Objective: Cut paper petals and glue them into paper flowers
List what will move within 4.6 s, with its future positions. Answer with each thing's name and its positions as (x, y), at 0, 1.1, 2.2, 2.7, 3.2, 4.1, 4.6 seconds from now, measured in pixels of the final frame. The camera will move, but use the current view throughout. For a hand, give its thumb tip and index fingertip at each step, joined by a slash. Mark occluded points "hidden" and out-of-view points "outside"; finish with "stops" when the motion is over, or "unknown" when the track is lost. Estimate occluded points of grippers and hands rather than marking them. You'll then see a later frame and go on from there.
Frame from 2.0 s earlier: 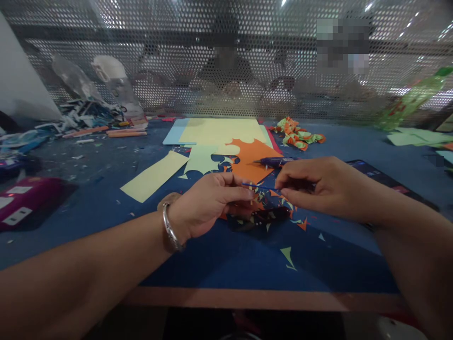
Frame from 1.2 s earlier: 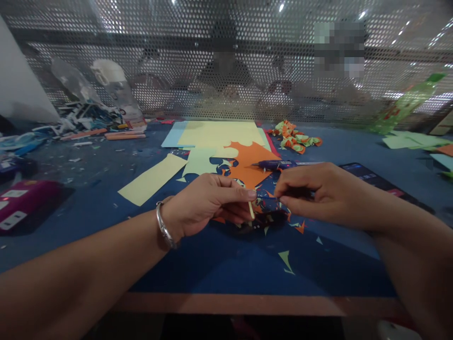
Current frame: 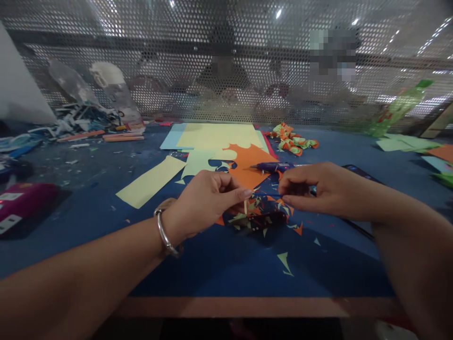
left hand: (257, 193)/(245, 205) (253, 189)/(243, 198) (258, 192)/(246, 190) (251, 193)/(241, 188) (254, 196)/(240, 192) (253, 195)/(247, 185) (251, 197)/(242, 161)
right hand: (283, 203)/(288, 204) (276, 200)/(277, 204) (275, 198)/(283, 210) (272, 196)/(278, 206) stops

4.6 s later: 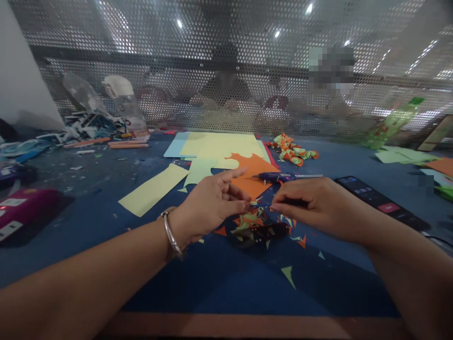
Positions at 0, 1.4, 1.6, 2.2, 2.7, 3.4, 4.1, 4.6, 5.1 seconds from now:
thin pale green paper strip: (253, 203) (258, 194) (255, 196) (254, 199) (253, 202) (253, 202) (253, 202) (253, 201) (249, 198)
left hand: (254, 207)/(244, 171) (237, 181)/(219, 164) (240, 185)/(225, 169) (256, 200)/(245, 186) (254, 206)/(249, 191) (256, 202)/(249, 190) (254, 198)/(245, 188) (253, 198)/(245, 187) (251, 199)/(239, 182)
right hand: (274, 206)/(278, 215) (282, 196)/(287, 204) (279, 196)/(279, 199) (265, 202)/(260, 202) (263, 206)/(258, 208) (263, 204)/(259, 207) (262, 202)/(263, 209) (260, 204)/(261, 209) (256, 202)/(255, 205)

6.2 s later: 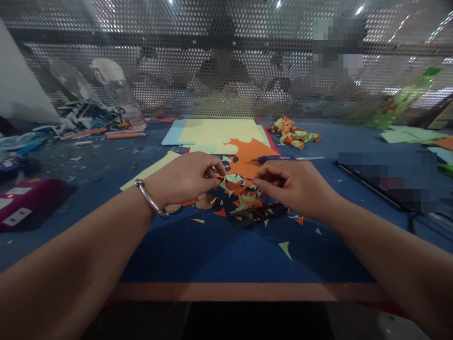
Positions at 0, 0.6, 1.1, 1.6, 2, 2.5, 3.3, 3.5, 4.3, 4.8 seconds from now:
small orange paper flower: (188, 202) (189, 200) (207, 168) (248, 181) (250, 176) (250, 174) (252, 184) (252, 185) (252, 186) (247, 179)
left hand: (219, 182)/(223, 178) (199, 195)/(206, 192) (202, 175)/(205, 173) (241, 186)/(245, 185) (259, 184)/(248, 173) (253, 181)/(248, 174) (249, 183)/(251, 177) (250, 184)/(249, 180) (249, 186)/(248, 181) (249, 185)/(246, 180)

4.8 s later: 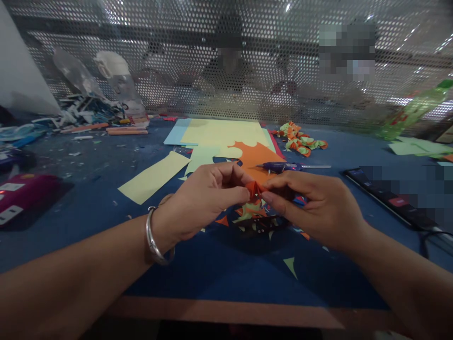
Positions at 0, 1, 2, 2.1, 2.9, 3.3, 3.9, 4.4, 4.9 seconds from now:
left hand: (256, 198)/(253, 191) (253, 196)/(252, 187) (247, 200)/(254, 195) (249, 199)/(254, 194) (248, 194)/(252, 191) (246, 195)/(251, 194) (245, 198)/(253, 200) (247, 200)/(255, 201) (244, 196)/(250, 196)

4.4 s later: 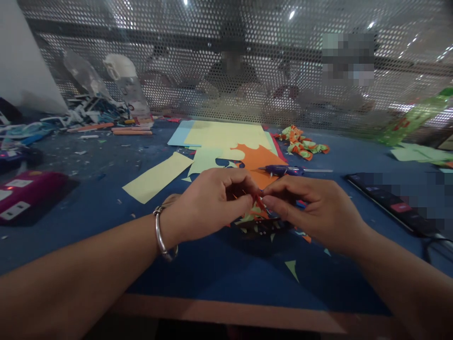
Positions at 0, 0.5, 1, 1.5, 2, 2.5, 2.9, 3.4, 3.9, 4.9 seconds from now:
small orange paper flower: (258, 199) (257, 197) (257, 199) (258, 200) (258, 201) (259, 201) (259, 204) (260, 208) (262, 204) (251, 234)
left hand: (250, 201)/(258, 203) (247, 198)/(253, 198) (247, 200)/(255, 203) (247, 201)/(256, 202) (253, 202)/(257, 202) (250, 200)/(255, 189) (248, 203)/(250, 201) (247, 207)/(253, 205) (254, 206)/(259, 194) (252, 230)/(259, 216)
right hand: (264, 199)/(262, 205) (266, 199)/(263, 205) (264, 200)/(261, 205) (264, 201)/(262, 207) (264, 202)/(263, 210) (266, 202)/(266, 212) (269, 202)/(266, 211) (267, 210)/(263, 217) (270, 206)/(261, 212) (261, 232)/(245, 227)

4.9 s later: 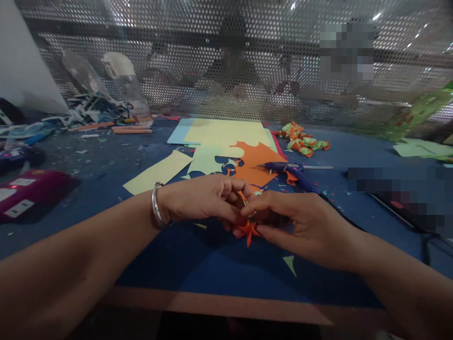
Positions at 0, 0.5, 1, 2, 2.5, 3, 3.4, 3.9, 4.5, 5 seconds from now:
small orange paper flower: (248, 230) (252, 221) (268, 183) (265, 184) (266, 185) (265, 186) (262, 189) (261, 192) stops
left hand: (249, 226)/(256, 212) (253, 196)/(257, 192) (247, 184)/(255, 182) (252, 192)/(258, 186) (253, 191)/(258, 185) (254, 193)/(257, 189) (249, 191)/(254, 194) (252, 199)/(252, 199) (249, 195)/(252, 197) (247, 194)/(251, 198)
right hand: (258, 228)/(242, 223) (260, 218)/(254, 221) (269, 185)/(269, 182) (270, 189)/(268, 186) (270, 189)/(268, 187) (269, 190)/(267, 187) (268, 193)/(265, 193) (267, 196)/(263, 198) (267, 196)/(259, 199) (267, 194)/(258, 196)

